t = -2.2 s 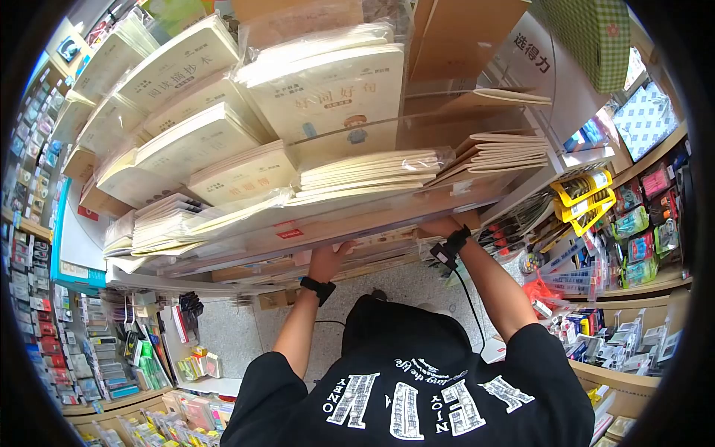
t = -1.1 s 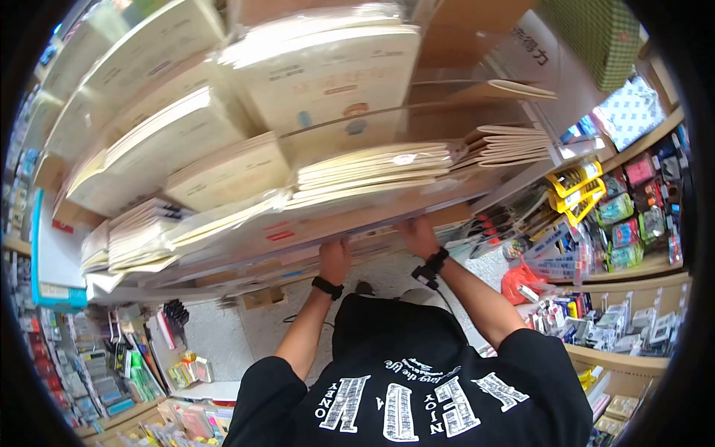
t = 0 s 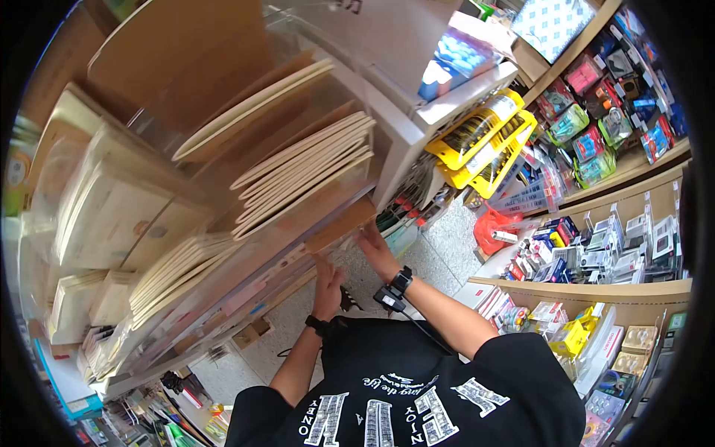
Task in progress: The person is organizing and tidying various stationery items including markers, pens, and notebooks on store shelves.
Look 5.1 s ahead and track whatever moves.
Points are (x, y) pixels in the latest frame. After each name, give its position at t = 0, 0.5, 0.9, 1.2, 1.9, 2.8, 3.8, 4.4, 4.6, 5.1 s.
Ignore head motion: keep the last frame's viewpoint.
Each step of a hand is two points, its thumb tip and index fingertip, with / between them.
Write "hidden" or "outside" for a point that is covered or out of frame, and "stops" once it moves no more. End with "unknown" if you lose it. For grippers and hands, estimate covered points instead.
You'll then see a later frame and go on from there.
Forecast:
stack of brown kraft-cover notebooks: (305, 178) (305, 178) (305, 178) (322, 176) (326, 204) (347, 106) (358, 154) (336, 199) stops
left hand: (341, 269)/(314, 250) (325, 264)/(296, 249) (306, 287)/(285, 267) (308, 175)/(275, 133) (292, 200)/(276, 171) (337, 159)/(275, 135) (316, 172)/(296, 136) (321, 222)/(282, 174) (242, 191)/(181, 124) (251, 236)/(228, 186)
right hand: (357, 237)/(369, 212) (355, 235)/(360, 208) (397, 254)/(381, 234) (405, 228)/(389, 204) (358, 204)/(353, 106) (366, 156)/(357, 85) (377, 140)/(379, 97) (365, 154)/(346, 113) (319, 122)/(268, 67) (306, 85)/(308, 83)

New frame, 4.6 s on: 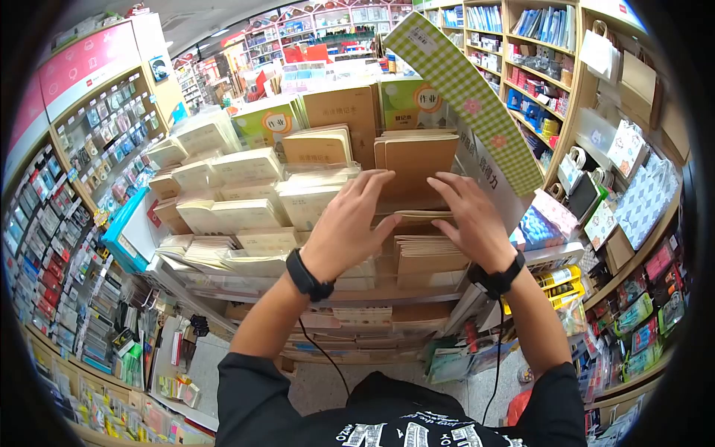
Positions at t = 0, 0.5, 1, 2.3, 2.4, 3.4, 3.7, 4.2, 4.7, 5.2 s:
left hand: (398, 223)/(393, 179) (385, 247)/(394, 217) (387, 323)/(401, 307) (355, 330)/(365, 318) (352, 329)/(361, 317) (342, 277)/(325, 240) (276, 252)/(264, 222) (258, 215)/(256, 219) (448, 372)/(442, 366) (490, 389)/(481, 382)
right hand: (442, 221)/(435, 181) (446, 199)/(447, 199) (398, 160)/(399, 147) (420, 164)/(423, 168) (421, 165)/(425, 169) (436, 238)/(441, 239) (412, 295)/(422, 300) (478, 351)/(477, 356) (503, 387)/(500, 391) (535, 380)/(532, 383)

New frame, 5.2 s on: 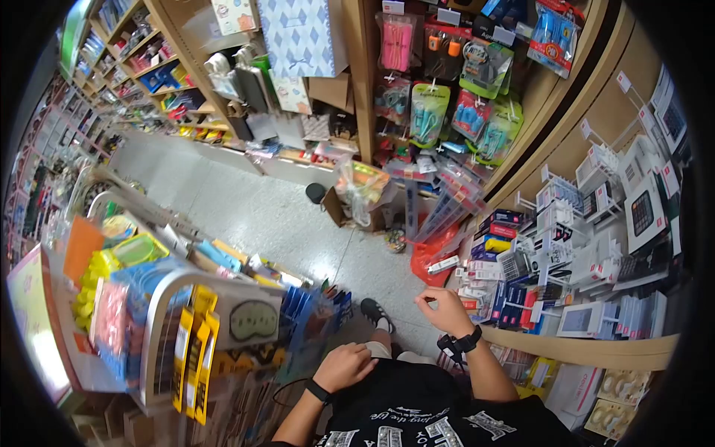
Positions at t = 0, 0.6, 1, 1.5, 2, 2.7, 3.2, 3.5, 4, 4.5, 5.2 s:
left hand: (377, 362)/(363, 362) (380, 316)/(367, 316) (393, 291)/(384, 290) (368, 275)/(362, 272) (342, 242)/(336, 242) (325, 250)/(324, 250) (313, 253)/(297, 269) (284, 231)/(267, 243) (256, 263)/(258, 282) (267, 288)/(275, 303) (261, 283)/(262, 297)
right hand: (418, 301)/(420, 301) (421, 257)/(421, 258) (421, 205)/(421, 209) (385, 191)/(387, 194) (300, 235)/(286, 236) (287, 265)/(284, 265) (298, 269)/(285, 281) (259, 232)/(254, 238) (239, 227)/(233, 234) (230, 198)/(227, 205) (223, 184)/(222, 190)

